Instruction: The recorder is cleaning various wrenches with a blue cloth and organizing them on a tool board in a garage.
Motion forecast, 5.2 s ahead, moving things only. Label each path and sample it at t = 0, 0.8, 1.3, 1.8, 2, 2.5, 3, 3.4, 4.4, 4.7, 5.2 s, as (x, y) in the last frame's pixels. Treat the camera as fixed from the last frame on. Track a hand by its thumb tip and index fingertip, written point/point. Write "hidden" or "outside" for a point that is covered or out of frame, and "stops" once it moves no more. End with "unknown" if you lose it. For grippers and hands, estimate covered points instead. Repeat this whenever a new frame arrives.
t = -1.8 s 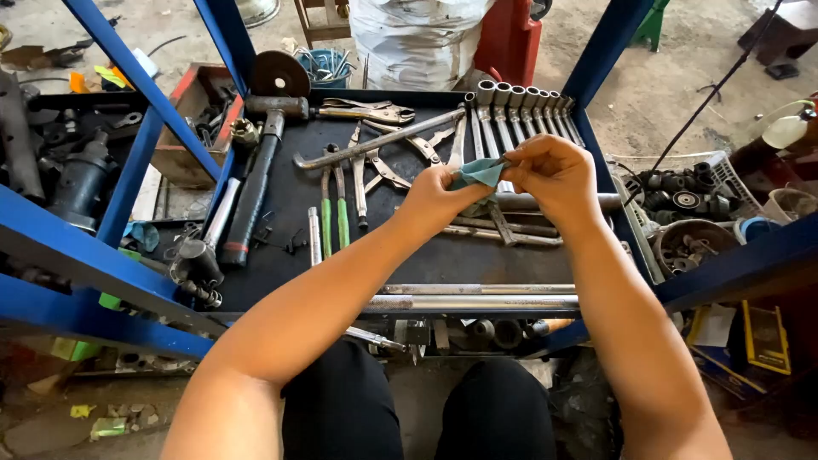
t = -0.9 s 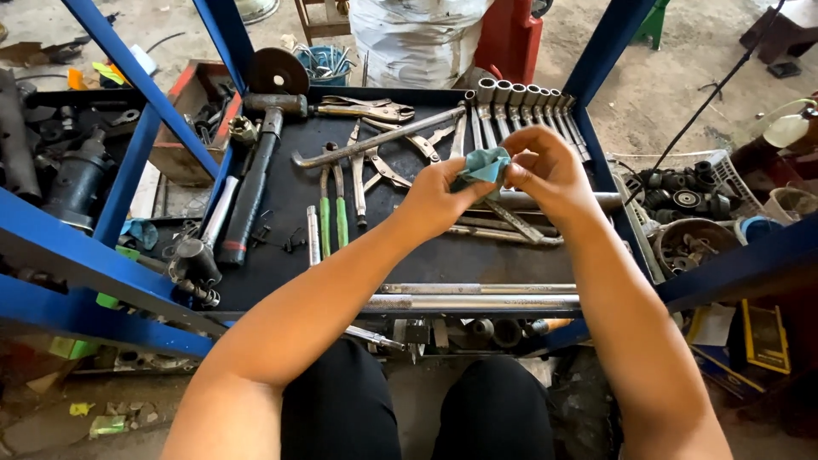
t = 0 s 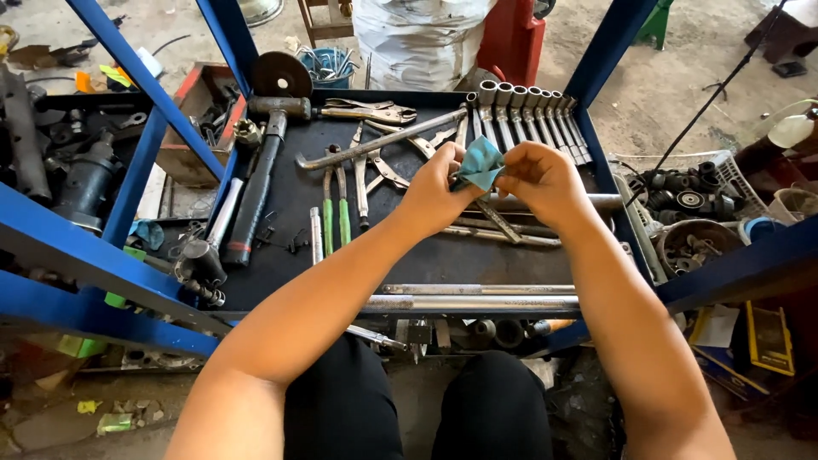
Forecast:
blue cloth: (479, 165) (476, 153) (481, 155) (484, 160) (488, 165) (492, 162) (495, 159) (491, 148) (492, 157) (490, 157) (482, 182)
small L-shaped hex wrench: (495, 216) (496, 206) (499, 206) (500, 207) (498, 214) (502, 214) (506, 211) (510, 197) (508, 194) (507, 195) (509, 205)
left hand: (486, 188)/(470, 161) (483, 176)/(470, 156) (489, 179)/(474, 161) (487, 176)/(482, 170) (490, 180)/(491, 168) (493, 177)/(494, 157) (496, 178)/(498, 158) (497, 168)/(496, 150) (500, 178)/(497, 162) (498, 180)/(490, 163) (479, 166)/(474, 157)
right hand: (501, 182)/(506, 164) (491, 171)/(494, 164) (500, 174)/(508, 167) (504, 171)/(518, 159) (508, 174)/(522, 163) (511, 174)/(512, 160) (511, 171)/(521, 167) (511, 159)/(514, 152) (515, 165)/(510, 152) (509, 166)/(509, 156) (498, 180)/(498, 168)

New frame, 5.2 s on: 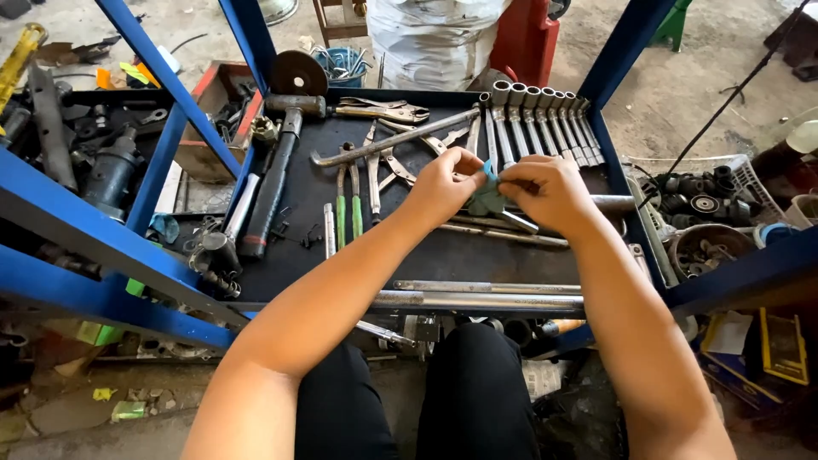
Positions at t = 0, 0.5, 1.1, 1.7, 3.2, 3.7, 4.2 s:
blue cloth: (487, 192) (504, 185) (572, 260) (570, 269) hidden hidden hidden
small L-shaped hex wrench: (514, 218) (520, 225) (539, 288) (544, 302) (488, 373) stops
left hand: (484, 175)/(478, 166) (482, 188)/(489, 182) (502, 287)/(516, 267) (501, 290)/(507, 283) outside/(461, 389) outside outside
right hand: (502, 191)/(503, 178) (519, 182)/(532, 178) (570, 240)/(590, 250) (571, 245)/(581, 256) unknown

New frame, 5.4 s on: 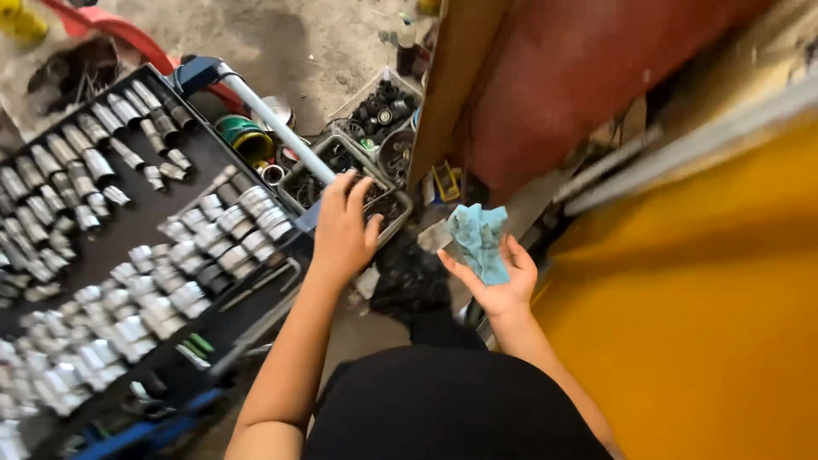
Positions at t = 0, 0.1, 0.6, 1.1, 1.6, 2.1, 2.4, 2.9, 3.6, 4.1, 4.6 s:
blue cloth: (481, 240) (488, 225) (468, 167) (413, 29) outside outside outside outside outside outside outside
left hand: (381, 219)/(367, 179) (375, 199)/(358, 162) (364, 157)/(325, 125) (367, 135)/(334, 110) (377, 29)/(345, 14) (383, 38)/(349, 14) (351, 74)/(325, 48) (318, 115)/(310, 108) (210, 44)/(233, 73) outside outside
right hand: (513, 236)/(494, 221) (521, 219)/(499, 202) (500, 152)/(469, 141) (436, 8)/(413, 2) outside outside outside outside outside outside outside

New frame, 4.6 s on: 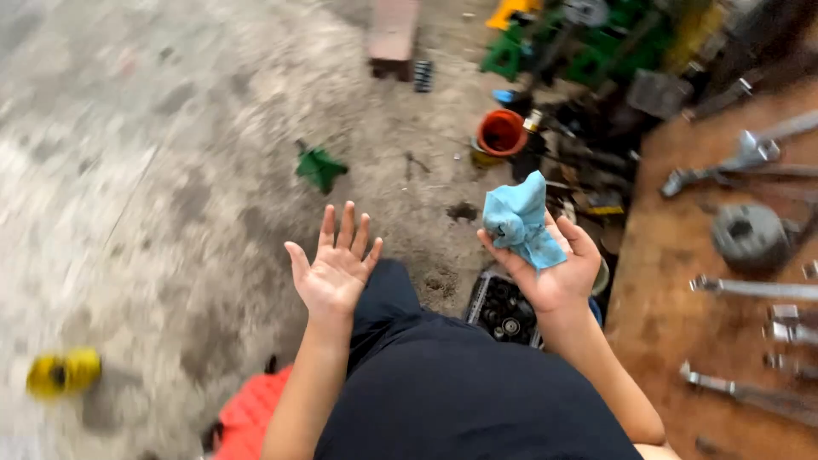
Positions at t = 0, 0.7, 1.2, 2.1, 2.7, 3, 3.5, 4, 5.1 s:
blue cloth: (521, 221) (644, 221) (666, 317) (690, 334) (746, 246) (784, 203) (759, 186) (728, 193) outside
left hand: (283, 240)/(332, 206) (373, 112)/(426, 101) (512, 124)/(570, 150) (630, 56)/(674, 91) (777, 85)/(774, 121) outside outside outside outside
right hand: (564, 218)/(527, 188) (675, 240)/(665, 203) (680, 329)/(681, 305) (707, 349)/(713, 331) (760, 266)/(765, 255) (798, 216)/(801, 208) (771, 199)/(777, 194) (734, 206)/(738, 202) outside

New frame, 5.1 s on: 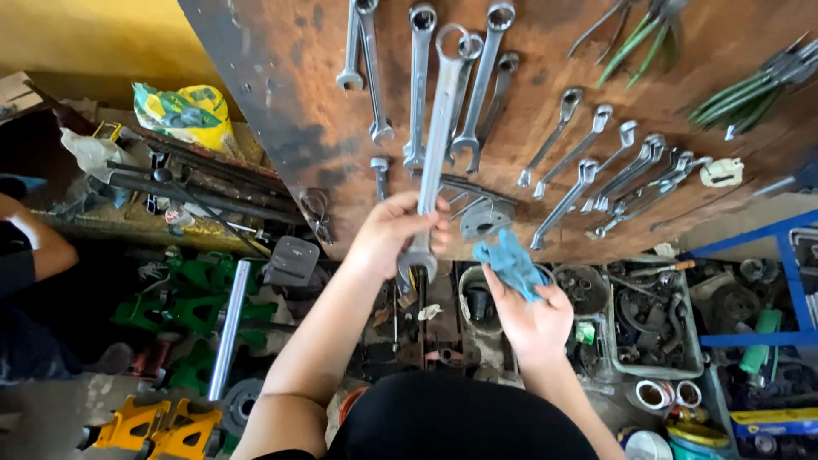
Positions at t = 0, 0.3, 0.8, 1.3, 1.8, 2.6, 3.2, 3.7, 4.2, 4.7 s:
blue cloth: (511, 264) (483, 239) (490, 240) (500, 240) (503, 228) (479, 305) (526, 337) (569, 320) (566, 296) (519, 321)
large silver combination wrench: (435, 153) (474, 221) (488, 258) (485, 281) (477, 295) (504, 290) (530, 299) (542, 323) (529, 345) (481, 356)
left hand: (431, 212)/(440, 206) (456, 283)/(465, 274) (463, 320)/(472, 312) (460, 343)/(468, 334) (456, 352)/(463, 345) (463, 350)/(446, 283) (547, 320)/(552, 310) (547, 328)/(553, 323) (530, 355)/(526, 351) (484, 368)/(470, 366)
right hand: (547, 284)/(514, 248) (496, 259)/(486, 224) (494, 245)/(487, 233) (492, 259)/(495, 239) (508, 242)/(504, 214) (478, 324)/(488, 287) (523, 359)/(524, 326) (566, 340)/(559, 320) (613, 311)/(578, 308) (536, 335)/(528, 308)

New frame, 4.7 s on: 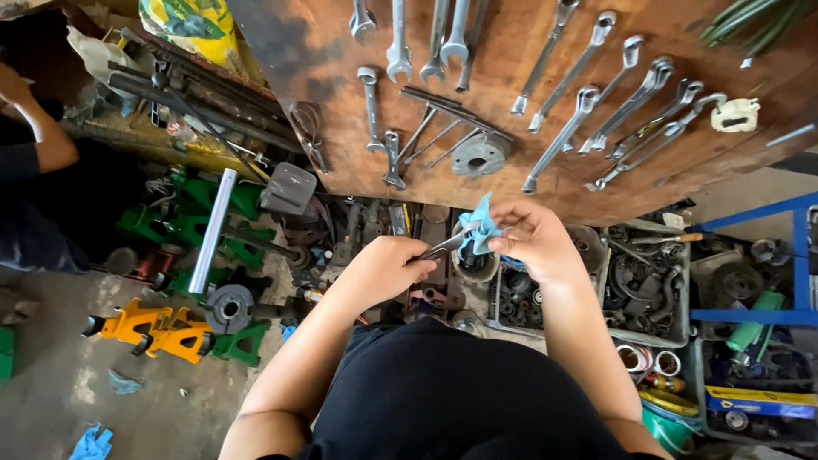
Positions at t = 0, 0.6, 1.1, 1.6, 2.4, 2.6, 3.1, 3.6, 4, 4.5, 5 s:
blue cloth: (479, 229) (449, 233) (459, 274) (453, 284) (549, 341) (564, 358) (593, 352) (555, 344) (548, 315) (563, 332) (583, 336)
large silver combination wrench: (432, 252) (402, 252) (389, 268) (353, 248) (477, 334) (489, 342) (536, 346) (485, 324) (493, 312) (488, 322) (518, 330)
left hand: (435, 267)/(424, 266) (401, 266)/(393, 262) (396, 279)/(395, 273) (391, 271)/(388, 270) (503, 347)/(501, 335) (516, 357)/(507, 351) (547, 360)/(547, 343) (512, 341)/(503, 333) (509, 324)/(507, 313) (519, 334)/(511, 328) (543, 340)/(538, 331)
right hand: (493, 243)/(491, 217) (459, 246)/(455, 209) (467, 289)/(460, 262) (460, 299)/(451, 267) (554, 337)/(563, 333) (558, 352)/(582, 349) (604, 361)/(616, 358) (560, 337)/(576, 341) (555, 313)/(563, 315) (572, 326)/(586, 329) (591, 334)/(599, 335)

